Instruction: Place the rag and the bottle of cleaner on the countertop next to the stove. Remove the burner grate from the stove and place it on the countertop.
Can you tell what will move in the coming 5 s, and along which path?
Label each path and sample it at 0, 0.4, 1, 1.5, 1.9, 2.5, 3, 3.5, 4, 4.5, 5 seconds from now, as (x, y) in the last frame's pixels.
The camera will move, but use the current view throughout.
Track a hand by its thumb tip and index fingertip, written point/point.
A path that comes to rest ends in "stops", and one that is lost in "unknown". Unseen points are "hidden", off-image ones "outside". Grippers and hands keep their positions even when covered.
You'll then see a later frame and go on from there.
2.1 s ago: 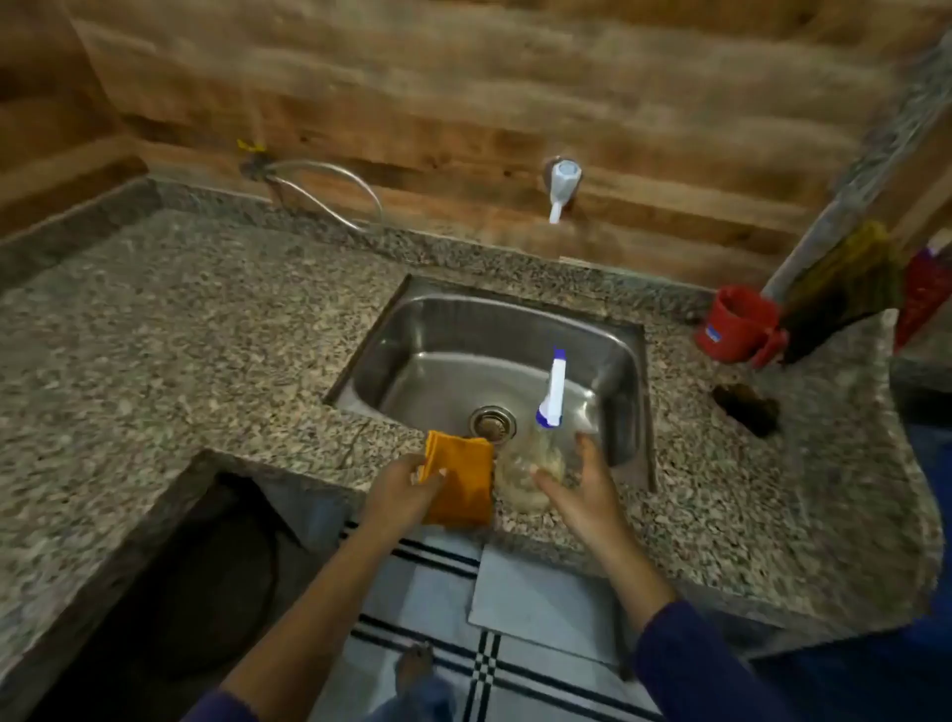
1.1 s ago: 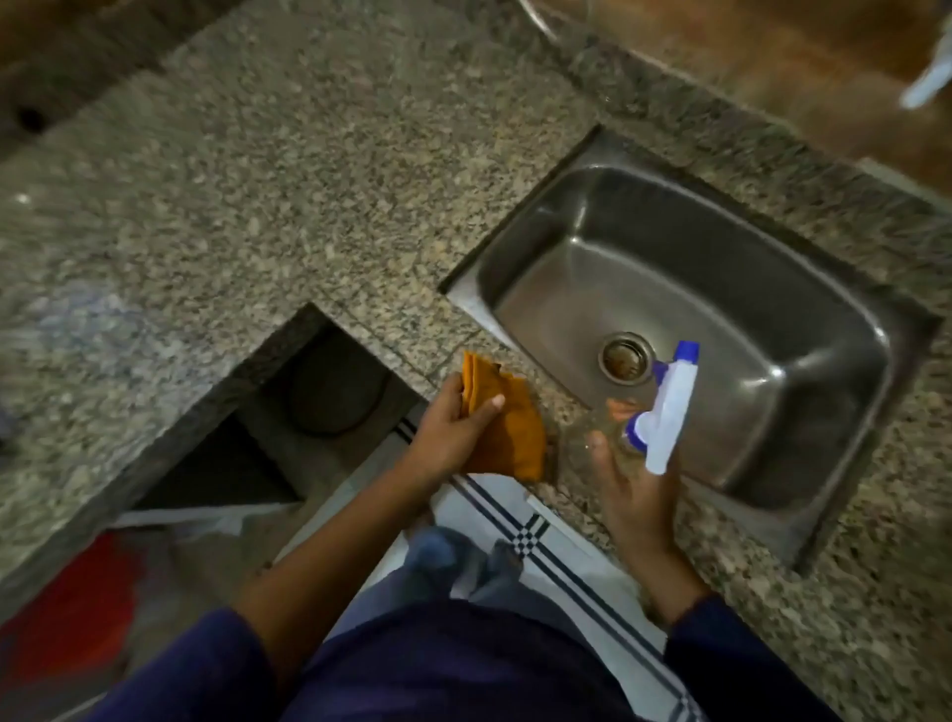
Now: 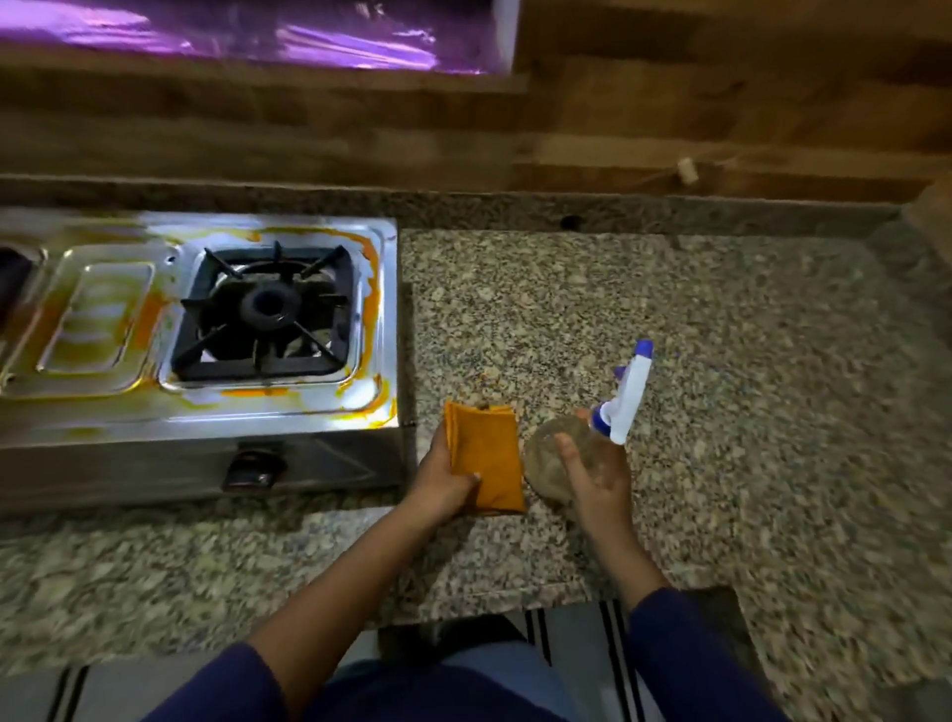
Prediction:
black square burner grate: (268, 311) (268, 311) (268, 311) (270, 310) (228, 281) (102, 270) (67, 276) outside outside outside outside
black square burner grate: (12, 283) (12, 283) (12, 283) (12, 283) (12, 283) outside outside outside outside outside outside
left hand: (481, 476)/(450, 417) (481, 506)/(471, 456) (309, 474)/(323, 447) (132, 510)/(151, 451) (46, 487)/(84, 432) outside outside outside outside outside outside
right hand: (558, 440)/(577, 414) (589, 483)/(624, 451) (361, 407)/(358, 399) (315, 337)/(319, 343) (274, 308)/(277, 311) (147, 297)/(152, 290) (116, 295)/(111, 286) outside outside outside outside

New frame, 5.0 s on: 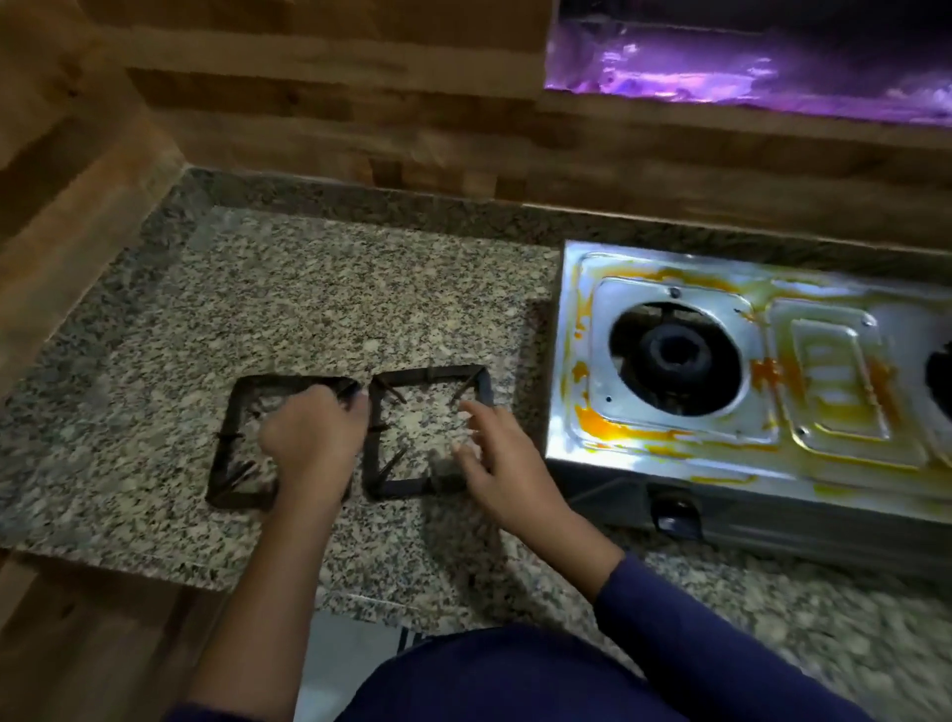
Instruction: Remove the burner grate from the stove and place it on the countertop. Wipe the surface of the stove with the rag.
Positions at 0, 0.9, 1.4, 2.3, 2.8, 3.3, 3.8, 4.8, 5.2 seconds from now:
orange rag: hidden outside outside outside (945, 469) (926, 459) outside outside (899, 302)
left hand: (359, 389)/(329, 423) outside outside (932, 590)/(933, 528) (894, 589)/(920, 532) (915, 594)/(928, 532) outside outside outside
right hand: (458, 439)/(463, 398) outside outside outside outside outside outside outside (947, 312)/(936, 271)

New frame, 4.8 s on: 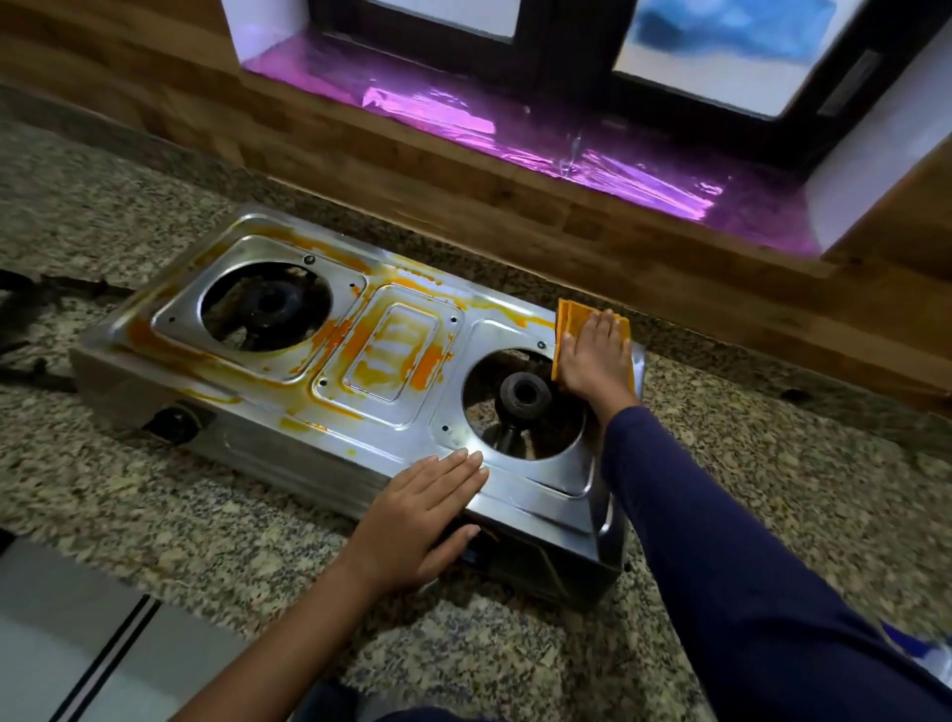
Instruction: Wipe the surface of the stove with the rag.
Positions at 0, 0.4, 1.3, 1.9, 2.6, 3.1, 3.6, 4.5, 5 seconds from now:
orange rag: (586, 336) (532, 322) (445, 310) (423, 342) (354, 320) (326, 390) (329, 333) (215, 382) (242, 377)
left hand: (475, 522)/(483, 466) (471, 515)/(483, 464) (425, 521)/(433, 458) (274, 458)/(279, 404) (248, 466)/(253, 403) (211, 463)/(223, 398) (187, 452)/(205, 395) (202, 377)/(225, 330) (284, 394)/(296, 370)
right hand: (569, 334)/(600, 313) (522, 323)/(541, 293) (426, 321)/(440, 284) (391, 340)/(434, 314) (348, 334)/(337, 304) (287, 381)/(328, 347) (316, 341)/(308, 310) (290, 337)/(285, 327) (357, 358)/(365, 342)

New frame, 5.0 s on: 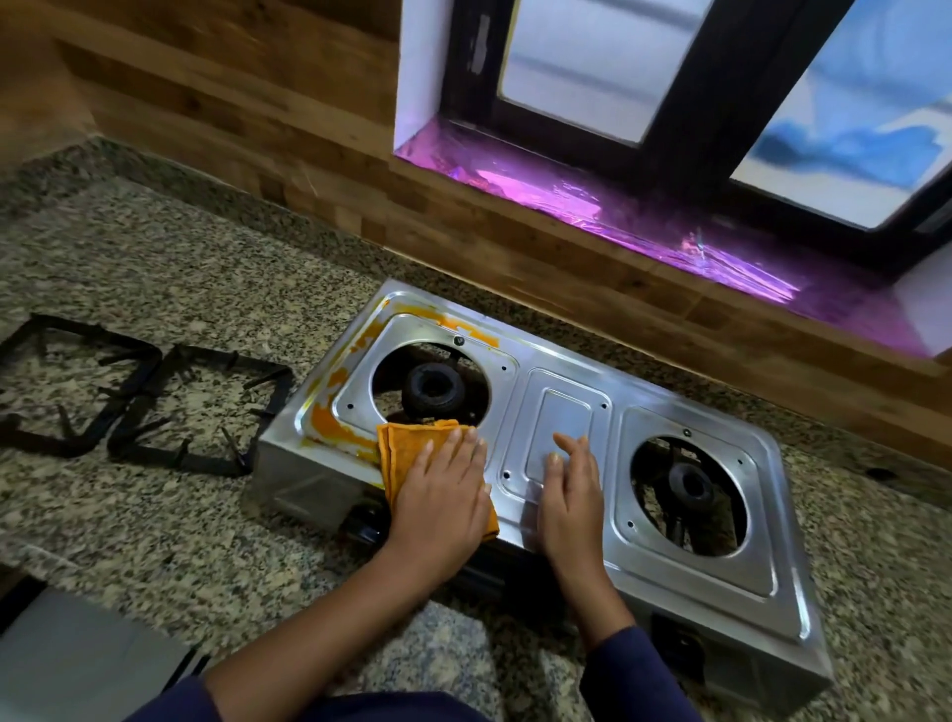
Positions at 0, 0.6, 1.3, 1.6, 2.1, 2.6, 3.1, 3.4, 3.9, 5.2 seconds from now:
orange rag: (427, 469) (300, 419) (414, 463) (351, 444) (315, 393) (347, 320) (322, 297) (350, 301) (459, 288) (277, 392)
left hand: (481, 490)/(471, 459) (364, 427)/(355, 384) (478, 470)/(448, 418) (413, 443)/(373, 391) (355, 408)/(365, 360) (390, 344)/(408, 311) (330, 394)/(334, 354) (327, 397)/(335, 356) (327, 389)/(344, 345) (237, 298)/(292, 304)
right hand: (554, 455)/(551, 435) (551, 456)/(549, 436) (548, 458)/(537, 439) (549, 461)/(542, 440) (515, 445)/(514, 423) (444, 435)/(461, 405) (371, 331)/(387, 311) (347, 311)/(389, 283) (495, 297)/(487, 279) (280, 423)/(271, 396)

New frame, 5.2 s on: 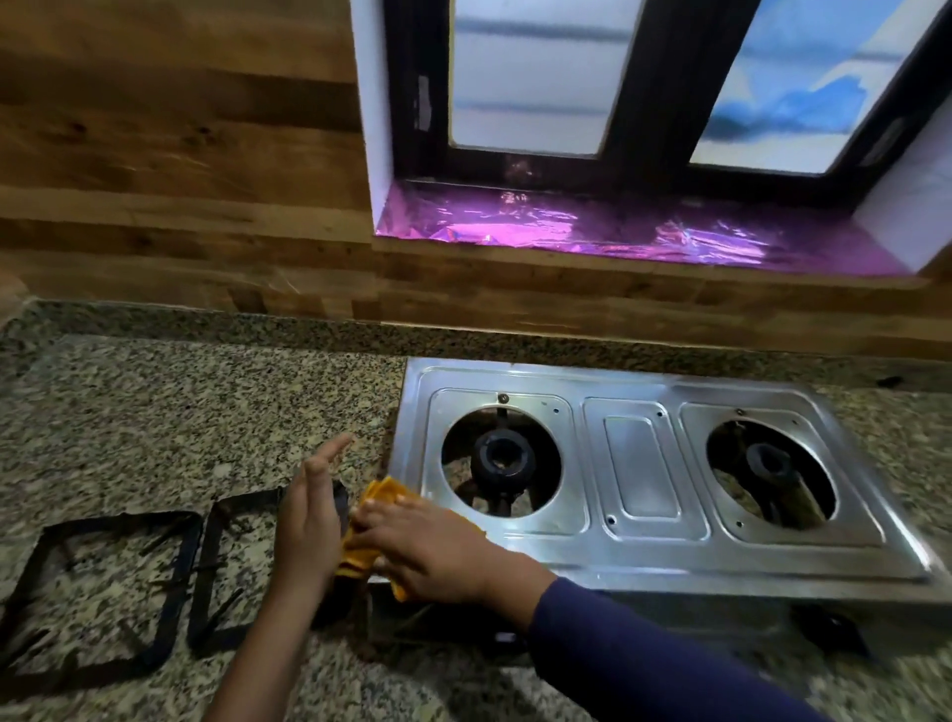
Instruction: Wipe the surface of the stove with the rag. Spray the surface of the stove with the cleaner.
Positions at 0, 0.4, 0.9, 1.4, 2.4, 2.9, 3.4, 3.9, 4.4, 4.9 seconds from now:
orange rag: (378, 533) (484, 564) (396, 542) (484, 565) (886, 545) (923, 549) (935, 627) outside stops
clear spray bottle with white and blue nozzle: hidden hidden outside outside outside outside outside outside outside (802, 717)
left hand: (316, 456)/(353, 431) (396, 460)/(419, 459) (372, 459)/(416, 461) (427, 499)/(413, 465) (900, 564)/(862, 515) (890, 570)/(859, 526) (895, 571)/(864, 524) (903, 576)/(867, 525) (893, 574)/(861, 527) (547, 573)/(513, 524)
right hand: (380, 557)/(357, 531) (496, 575)/(476, 543) (398, 596)/(382, 543) (506, 615)/(472, 563) (917, 564)/(897, 529) outside/(942, 540) outside outside outside (795, 630)/(783, 631)

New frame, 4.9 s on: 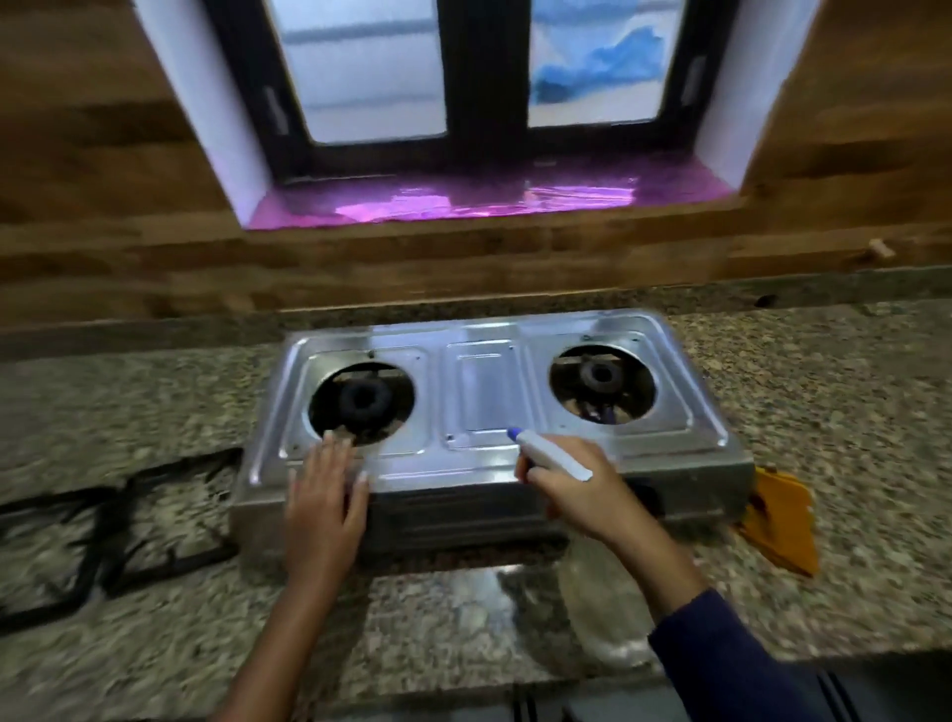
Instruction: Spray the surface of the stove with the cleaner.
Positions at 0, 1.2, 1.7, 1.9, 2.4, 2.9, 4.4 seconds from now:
clear spray bottle with white and blue nozzle: (592, 566) (387, 582) (461, 578) (488, 582) (493, 655) (574, 589) (750, 541)
left hand: (364, 476)/(350, 446) (266, 473)/(257, 441) (271, 477)/(262, 445) (313, 476)/(305, 441) (315, 478)/(305, 445) (429, 467)/(419, 433) (596, 435)/(556, 408)
right hand: (532, 477)/(527, 481) (315, 493)/(314, 489) (418, 475)/(417, 465) (444, 492)/(435, 481) (438, 553)/(432, 541) (541, 488)/(544, 483) (743, 438)/(741, 437)

